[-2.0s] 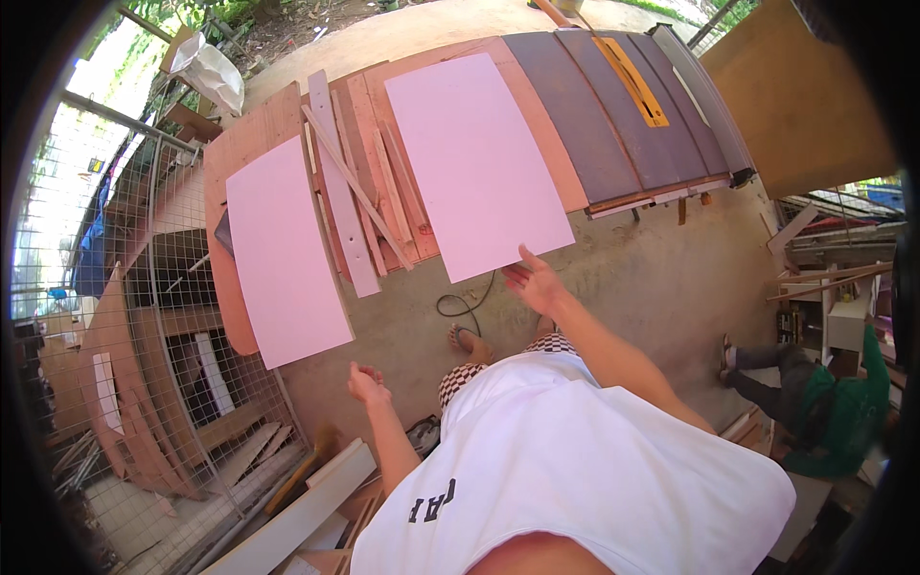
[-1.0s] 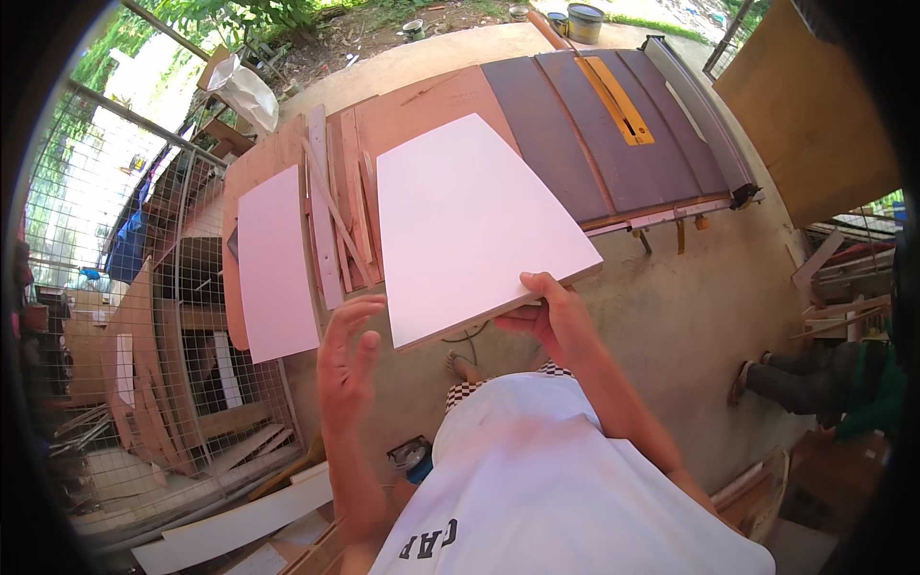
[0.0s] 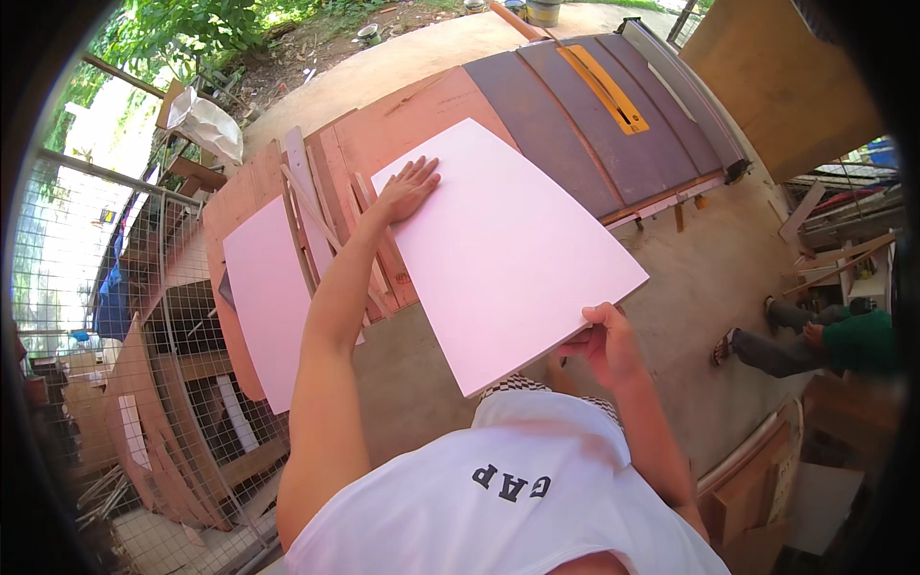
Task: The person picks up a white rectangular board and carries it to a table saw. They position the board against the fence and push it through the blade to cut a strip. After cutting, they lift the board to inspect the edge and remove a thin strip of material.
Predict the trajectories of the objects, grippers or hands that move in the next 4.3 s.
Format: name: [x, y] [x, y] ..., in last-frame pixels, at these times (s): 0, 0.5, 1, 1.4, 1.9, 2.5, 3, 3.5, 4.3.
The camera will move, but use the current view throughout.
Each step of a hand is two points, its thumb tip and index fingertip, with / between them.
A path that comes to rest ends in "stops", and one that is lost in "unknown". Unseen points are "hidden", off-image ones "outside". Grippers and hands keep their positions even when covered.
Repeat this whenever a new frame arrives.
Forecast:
white rectangular board: [496, 244] [503, 238] [497, 211] [494, 246] [490, 259] [682, 266] [712, 259] [701, 253] [709, 243]
left hand: [438, 178]/[433, 159] [426, 225]/[437, 186] [450, 334]/[429, 284] [359, 270]/[400, 272] [429, 265]/[432, 285] [648, 300]/[623, 291] [696, 281]/[677, 289] [695, 279]/[676, 287] [734, 319]/[722, 329]
right hand: [586, 308]/[568, 301] [588, 236]/[570, 258] [563, 187]/[558, 222] [563, 279]/[557, 289] [549, 335]/[545, 317] [737, 360]/[733, 342] [758, 325]/[749, 320] [744, 288]/[735, 299] [746, 259]/[751, 240]

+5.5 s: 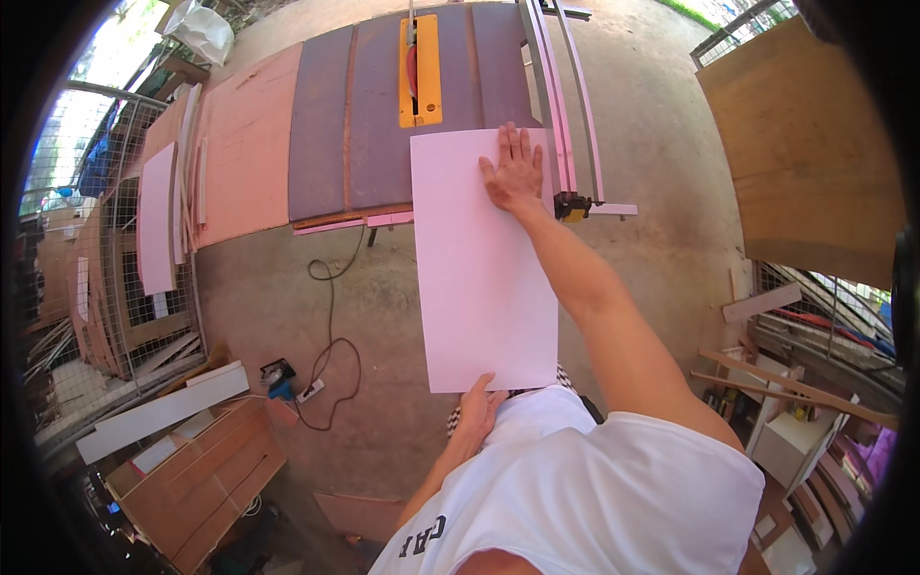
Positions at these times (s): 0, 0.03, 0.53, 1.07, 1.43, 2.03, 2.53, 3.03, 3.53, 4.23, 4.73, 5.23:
white rectangular board: [484, 259] [485, 256] [483, 232] [482, 209] [482, 206] [481, 196] [479, 187] [479, 177] [478, 165] [477, 145] stops
left hand: [491, 372]/[494, 374] [491, 372]/[494, 375] [494, 352]/[497, 356] [484, 327]/[494, 339] [485, 320]/[493, 333] [491, 323]/[499, 328] [499, 318]/[498, 309] [498, 309]/[497, 303] [498, 297]/[498, 291] [500, 281]/[498, 276] [508, 283]/[523, 235] [497, 264]/[532, 224]

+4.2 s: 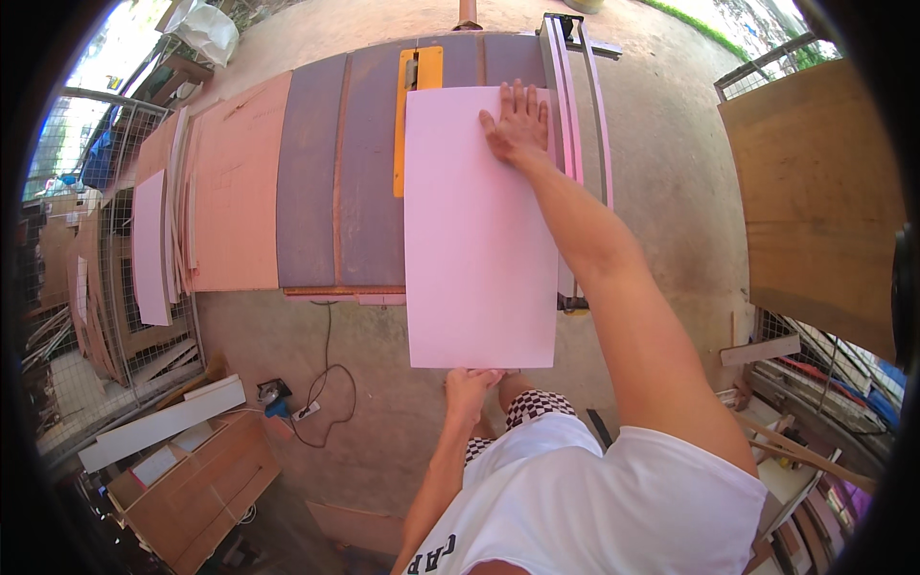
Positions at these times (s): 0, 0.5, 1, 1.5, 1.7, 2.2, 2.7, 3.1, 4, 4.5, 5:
white rectangular board: [479, 223] [481, 224] [482, 219] [479, 211] [478, 203] [480, 185] [478, 171] [477, 159] [475, 151] [478, 148] [477, 137]
left hand: [494, 370]/[492, 362] [502, 375]/[521, 332] [492, 354]/[531, 318] [503, 356]/[531, 310] [498, 350]/[530, 304] [496, 332]/[530, 281] [485, 299]/[531, 261] [483, 292]/[529, 248] [528, 278]/[539, 227] [533, 251]/[534, 220] [530, 238]/[530, 205]
right hand: [484, 113]/[510, 83] [487, 113]/[511, 82] [486, 114]/[510, 83] [482, 107]/[506, 78] [482, 102]/[506, 74] [481, 86]/[504, 59] unknown

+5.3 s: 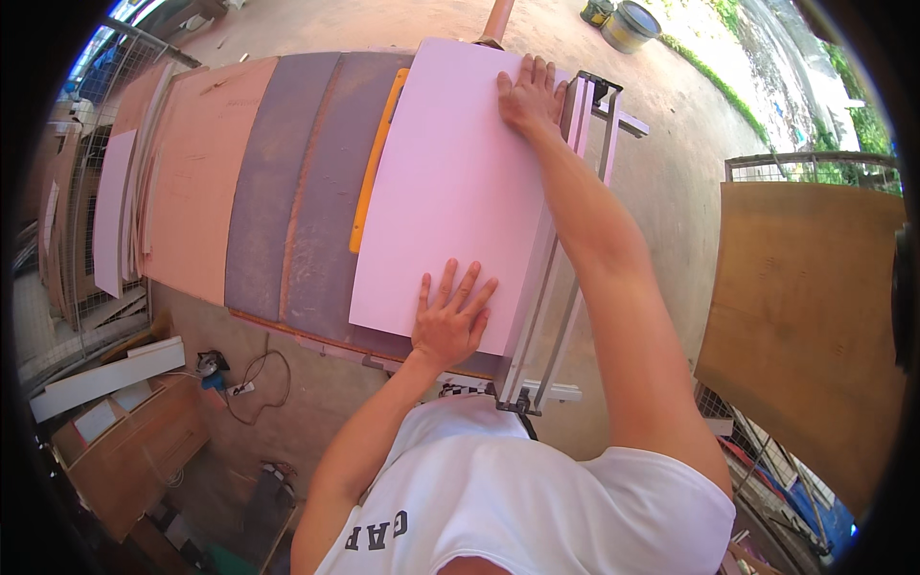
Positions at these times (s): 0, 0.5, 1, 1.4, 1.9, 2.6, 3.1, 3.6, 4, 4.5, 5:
white rectangular board: [456, 190] [459, 193] [458, 183] [462, 167] [468, 150] [464, 142] [468, 128] [473, 117] [473, 112] [475, 104] [479, 118]
left hand: [483, 312]/[495, 280] [481, 309]/[493, 279] [487, 300]/[497, 271] [494, 283]/[493, 244] [495, 258]/[493, 221] [506, 232]/[500, 195] [514, 214]/[505, 176] [520, 195]/[512, 157] [523, 182]/[514, 143] [510, 176]/[504, 174] [401, 367]/[407, 383]
right hand: [502, 74]/[533, 55] [458, 138]/[492, 109] [480, 127]/[508, 101] unknown

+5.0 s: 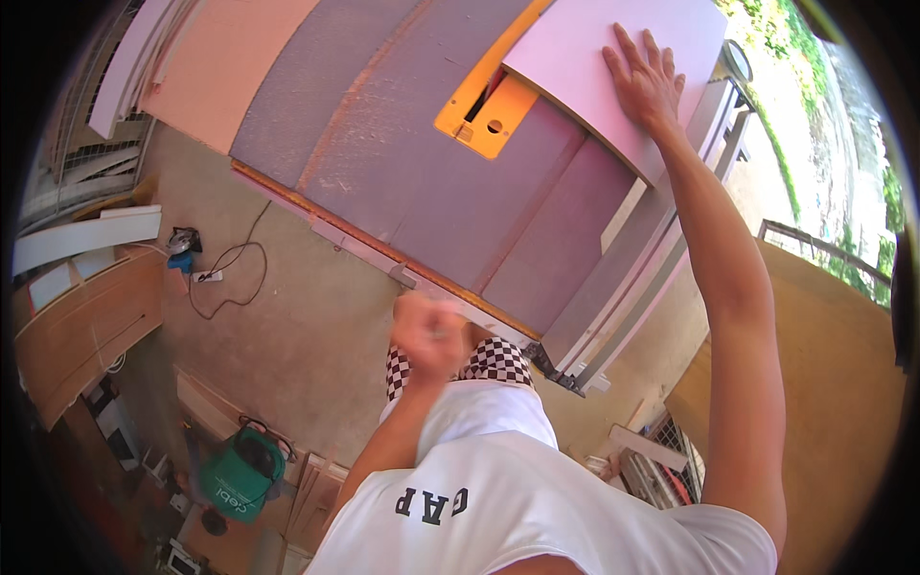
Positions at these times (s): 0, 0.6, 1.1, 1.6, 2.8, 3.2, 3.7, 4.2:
white rectangular board: [618, 65] [608, 73] [616, 63] [623, 53] [638, 40] [638, 37] [668, 26] outside
left hand: [439, 294]/[438, 316] [270, 152]/[288, 142] [285, 154]/[301, 147] [306, 171]/[321, 165] [349, 391]/[350, 384] [337, 397]/[341, 391] [340, 387]/[344, 378] [371, 400]/[368, 392]

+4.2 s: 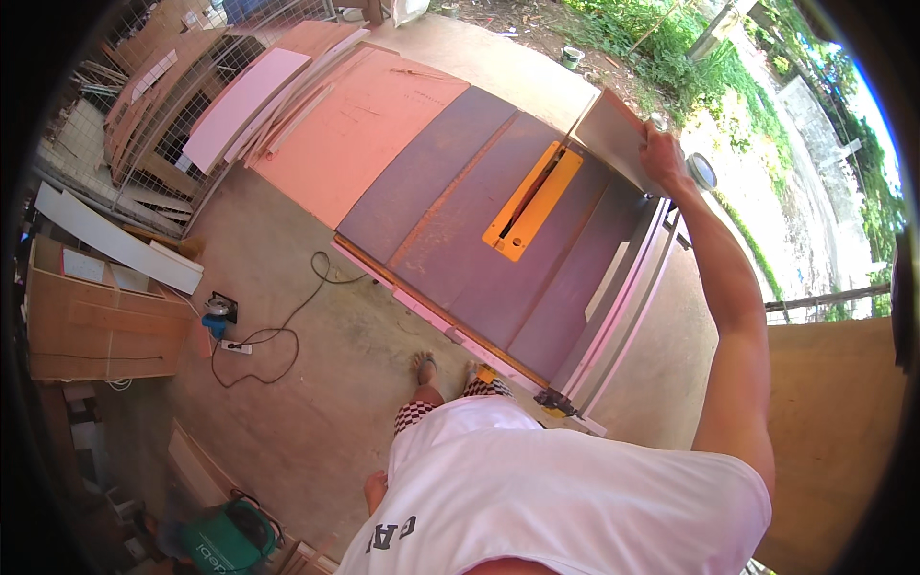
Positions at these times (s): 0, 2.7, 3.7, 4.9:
white rectangular board: [621, 141] [291, 68] [295, 41] [265, 78]
left hand: [387, 475]/[383, 469] [261, 24]/outside [240, 32]/[232, 11] [154, 88]/[154, 78]
right hand: [643, 144]/[645, 132] [472, 116]/[478, 117] [536, 111]/[541, 114] outside

